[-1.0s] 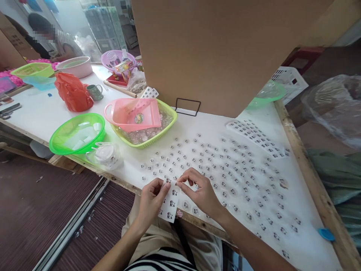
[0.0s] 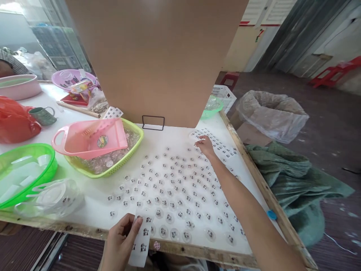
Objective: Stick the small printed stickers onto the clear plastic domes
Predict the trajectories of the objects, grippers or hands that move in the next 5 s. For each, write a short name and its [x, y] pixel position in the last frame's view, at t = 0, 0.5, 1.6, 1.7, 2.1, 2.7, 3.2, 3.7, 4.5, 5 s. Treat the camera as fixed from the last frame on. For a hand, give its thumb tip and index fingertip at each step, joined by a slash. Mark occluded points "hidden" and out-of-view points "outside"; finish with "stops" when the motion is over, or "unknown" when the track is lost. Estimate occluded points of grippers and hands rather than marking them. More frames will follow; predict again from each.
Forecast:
white sticker backing strip: [141, 242] [140, 237] [140, 235] [140, 233] [142, 235] [142, 242] [132, 249] [117, 261] [109, 242] [130, 259]
small printed sticker: [196, 145] [192, 145] [187, 144] hidden hidden hidden hidden hidden hidden hidden
handful of clear plastic domes: hidden hidden hidden hidden hidden hidden hidden hidden [100, 165] [91, 199]
left hand: [141, 218]/[136, 233] [142, 215]/[136, 230] [141, 216]/[134, 231] [141, 216]/[135, 230] [142, 217]/[135, 232] [143, 219]/[135, 235] [132, 222]/[125, 238] [116, 232]/[111, 250] [118, 210]/[118, 215] [149, 226]/[151, 226]
right hand: [196, 142]/[200, 138] [193, 145]/[194, 139] [187, 143]/[187, 141] [188, 143]/[188, 139] [191, 145]/[188, 146] [189, 167]/[186, 159] [179, 172]/[176, 168] [109, 168]/[109, 162] [101, 163]/[101, 164] [88, 199]/[87, 202]

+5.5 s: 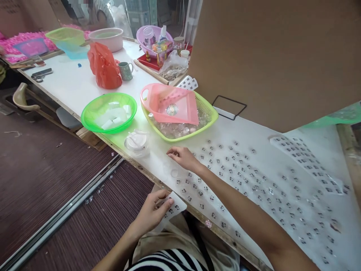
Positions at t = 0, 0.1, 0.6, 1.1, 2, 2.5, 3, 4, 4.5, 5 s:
white sticker backing strip: [173, 208] [175, 208] [180, 209] [180, 206] [180, 206] [164, 202] [166, 213] [167, 213] [170, 217] [169, 217]
handful of clear plastic domes: [170, 154] [169, 159] [171, 160] [179, 155] [175, 169] [181, 170] [169, 170] [169, 172] [164, 173] hidden
left hand: [174, 199]/[176, 204] [175, 200]/[177, 207] [180, 201]/[180, 208] [181, 199]/[180, 206] [181, 196]/[179, 204] [166, 183]/[167, 186] [171, 193]/[171, 200] [172, 194]/[172, 201] [175, 197]/[176, 202] [174, 197]/[174, 205]
right hand: [169, 156]/[166, 156] [171, 160]/[166, 161] [170, 162]/[169, 163] [178, 158]/[176, 156] [175, 173]/[174, 174] [181, 169]/[180, 173] [172, 176]/[168, 174] [171, 171]/[168, 172] [165, 180]/[165, 182] [182, 139]/[181, 140]

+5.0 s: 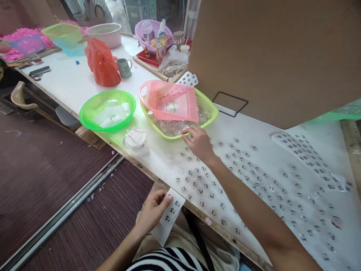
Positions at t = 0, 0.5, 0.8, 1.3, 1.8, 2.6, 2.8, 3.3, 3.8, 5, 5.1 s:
white sticker backing strip: [169, 216] [167, 215] [165, 212] [164, 211] [169, 206] [167, 217] [166, 216] [163, 219] [160, 217] stops
small printed sticker: hidden hidden hidden hidden hidden [179, 189] [179, 173] [184, 160] [181, 162] stops
clear plastic dome: hidden [181, 126] [178, 128] [181, 161] hidden hidden hidden hidden hidden hidden hidden
left hand: [174, 196]/[174, 204] [171, 194]/[172, 202] [168, 192]/[170, 200] [168, 190]/[168, 197] [170, 187]/[168, 195] [171, 188]/[169, 195] [173, 189]/[170, 197] [171, 190]/[167, 199] stops
right hand: [182, 138]/[180, 138] [181, 127]/[180, 129] [176, 129]/[176, 131] [181, 159]/[181, 162] [175, 189]/[177, 191] [184, 188]/[182, 189] [182, 183]/[181, 177] [185, 167]/[188, 160] [182, 168]/[183, 162] stops

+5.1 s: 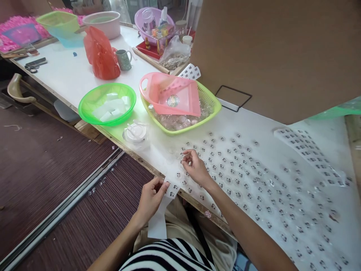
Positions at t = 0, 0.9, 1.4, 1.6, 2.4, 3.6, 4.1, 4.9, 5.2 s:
small printed sticker: hidden hidden hidden hidden [178, 180] [175, 160] [174, 148] [171, 149] [171, 149]
right hand: [184, 163]/[184, 155] [184, 164]/[181, 155] [182, 155]/[181, 156] [181, 154]/[179, 155] [177, 182]/[178, 175] [175, 175]/[176, 162] [173, 157]/[176, 149] [173, 156]/[170, 150] [174, 148]/[173, 149]

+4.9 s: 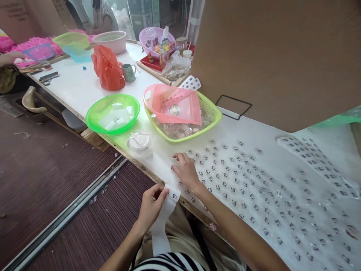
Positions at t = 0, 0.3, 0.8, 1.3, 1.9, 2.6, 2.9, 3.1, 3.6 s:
white sticker backing strip: [161, 220] [161, 220] [161, 220] [161, 221] [168, 222] [164, 224] [160, 223] [158, 224] [153, 222]
small printed sticker: [175, 196] [175, 197] [173, 196] [171, 188] [178, 192] [175, 173] [179, 162] [172, 163] [167, 164]
left hand: [168, 188]/[167, 197] [169, 189]/[167, 198] [168, 188]/[167, 197] [167, 185]/[164, 197] [172, 187]/[169, 195] [171, 189]/[166, 200] [164, 188]/[161, 200] [163, 188]/[159, 201] [161, 187]/[158, 199]
right hand: [175, 164]/[173, 158] [176, 156]/[176, 157] [175, 157]/[173, 155] [173, 187]/[174, 187] [181, 189]/[181, 191] [174, 189]/[175, 173] [175, 175]/[179, 165] [170, 174]/[173, 165] [168, 177]/[165, 166]

